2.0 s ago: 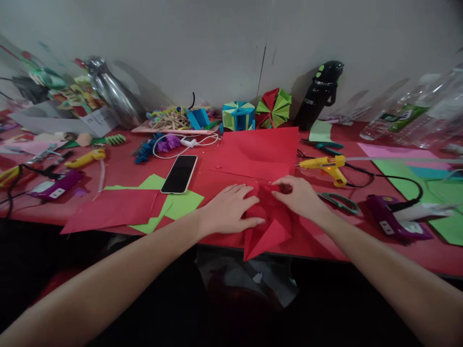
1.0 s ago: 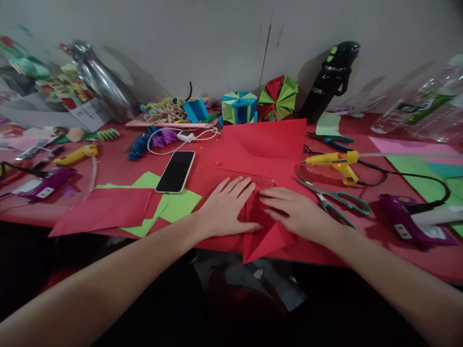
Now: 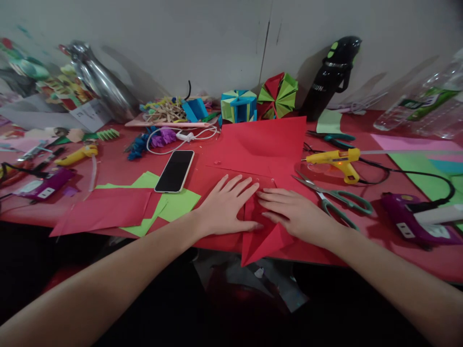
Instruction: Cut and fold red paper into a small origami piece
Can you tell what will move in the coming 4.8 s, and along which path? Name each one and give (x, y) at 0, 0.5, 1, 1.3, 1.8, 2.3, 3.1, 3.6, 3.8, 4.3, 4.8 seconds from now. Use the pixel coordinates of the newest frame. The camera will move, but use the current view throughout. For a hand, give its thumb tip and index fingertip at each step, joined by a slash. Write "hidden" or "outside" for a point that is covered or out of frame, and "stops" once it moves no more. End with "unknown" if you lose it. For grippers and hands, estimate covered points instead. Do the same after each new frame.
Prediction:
folded red paper origami piece: (263, 223) (263, 223) (265, 226) (266, 226) (258, 222) (251, 214) stops
left hand: (262, 229)/(258, 186) (259, 218)/(260, 191) (261, 217)/(267, 195) (257, 213)/(260, 193) (246, 202)/(243, 196) (234, 209)/(240, 196) (230, 220)/(247, 207) (241, 227)/(249, 207) (244, 227)/(249, 206) (241, 228)/(249, 207) (234, 223)/(246, 205)
right hand: (267, 213)/(257, 206) (278, 209)/(266, 208) (285, 235)/(276, 231) (282, 242)/(276, 232) (275, 246)/(267, 228) (271, 221)/(259, 216) (268, 217)/(257, 205) (273, 221)/(259, 210) (274, 221)/(260, 211) (274, 221)/(259, 211) (273, 220)/(254, 199)

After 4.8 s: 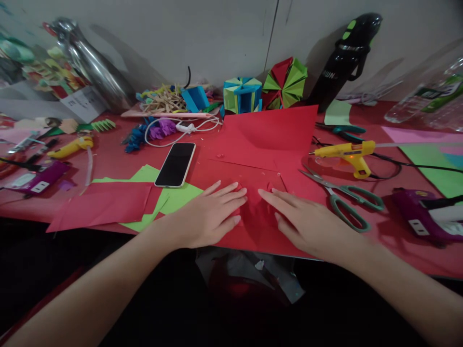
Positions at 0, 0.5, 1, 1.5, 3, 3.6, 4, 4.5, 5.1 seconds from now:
folded red paper origami piece: (256, 208) (250, 207) (249, 206) (248, 206) (249, 204) (250, 204) (248, 204) stops
left hand: (239, 219)/(251, 200) (225, 217)/(251, 194) (223, 222)/(247, 191) (222, 225)/(245, 191) unknown
right hand: (280, 216)/(260, 194) (270, 223)/(253, 203) (271, 223)/(252, 203) (270, 224)/(252, 202) (268, 226)/(251, 202) (272, 224)/(269, 219) (272, 226)/(254, 201) (268, 225)/(252, 201) (267, 227)/(251, 202)

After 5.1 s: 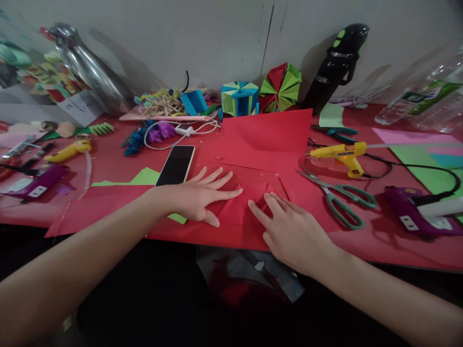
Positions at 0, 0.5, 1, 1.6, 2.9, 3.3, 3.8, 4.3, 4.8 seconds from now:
folded red paper origami piece: (246, 204) (246, 203) (247, 203) (246, 203) (251, 204) (255, 202) (260, 206) (261, 216) (252, 229)
left hand: (221, 226)/(241, 191) (221, 227)/(241, 185) (232, 204)/(241, 188) (223, 214)/(239, 202) (223, 222)/(246, 200) (243, 204)/(240, 205) (250, 206)/(247, 188) (268, 198)/(252, 199) (264, 193)/(257, 202)
right hand: (267, 226)/(251, 202) (267, 225)/(252, 201) (266, 225)/(251, 201) (267, 225)/(251, 202) (283, 222)/(263, 207) (284, 199)/(274, 193) (279, 200)/(278, 195) (279, 191)/(282, 197) (276, 202)/(291, 212)

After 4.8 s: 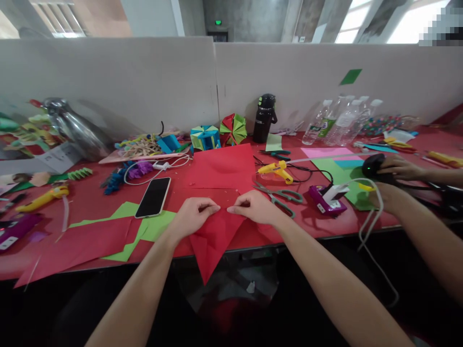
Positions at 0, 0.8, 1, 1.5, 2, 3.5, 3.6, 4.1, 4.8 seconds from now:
folded red paper origami piece: (215, 233) (212, 226) (212, 224) (210, 224) (216, 221) (220, 222) (219, 223) (224, 219) (224, 206)
left hand: (220, 206)/(219, 214) (214, 199)/(213, 205) (214, 198)/(212, 204) (209, 195)/(208, 201) (213, 195)/(212, 200) (218, 197)/(216, 202) (217, 197)/(216, 202) (218, 197)/(216, 203) (219, 209)/(216, 193)
right hand: (228, 210)/(242, 216) (235, 200)/(241, 209) (236, 196)/(245, 206) (238, 194)/(244, 203) (234, 191)/(235, 197) (238, 190)/(243, 198) (238, 190)/(244, 198) (244, 184)/(245, 193) (248, 182)/(249, 188)

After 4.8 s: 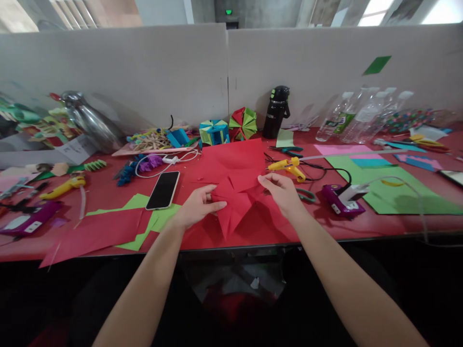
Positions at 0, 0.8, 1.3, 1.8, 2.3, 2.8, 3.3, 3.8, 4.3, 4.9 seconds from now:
folded red paper origami piece: (233, 200) (233, 200) (233, 199) (235, 193) (233, 192) (232, 192) (231, 188) stops
left hand: (228, 204)/(225, 188) (222, 192)/(216, 192) (222, 189)/(220, 193) (219, 189)/(219, 194) (217, 188)/(214, 195) (215, 187)/(213, 193) stops
right hand: (259, 177)/(259, 184) (248, 193)/(250, 198) (250, 188)/(259, 200) (254, 183)/(259, 192) (252, 184)/(257, 194) (253, 187)/(256, 195) (254, 186)/(257, 191) (255, 183)/(269, 196) (256, 185)/(259, 191) (255, 186)/(258, 192)

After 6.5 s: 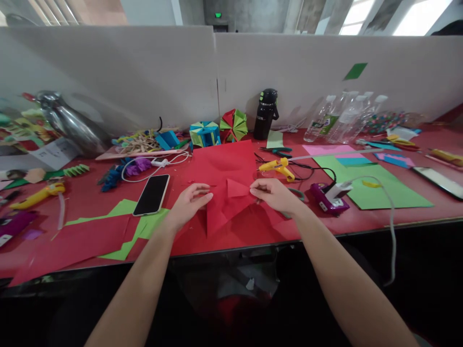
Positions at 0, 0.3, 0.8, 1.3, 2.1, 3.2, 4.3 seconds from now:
folded red paper origami piece: (226, 200) (233, 218) (226, 227) (232, 223) (226, 188) (224, 185) (226, 193)
left hand: (213, 195)/(210, 189) (221, 209)/(221, 193) (225, 200)/(224, 199) (224, 198)/(224, 197) (220, 195)/(209, 180) (219, 193)/(218, 193) (200, 198)/(204, 167)
right hand: (250, 191)/(252, 196) (249, 191)/(249, 195) (238, 196)/(237, 191) (243, 188)/(239, 190) (237, 196)/(242, 190) (245, 186)/(247, 181) (251, 188)/(245, 184)

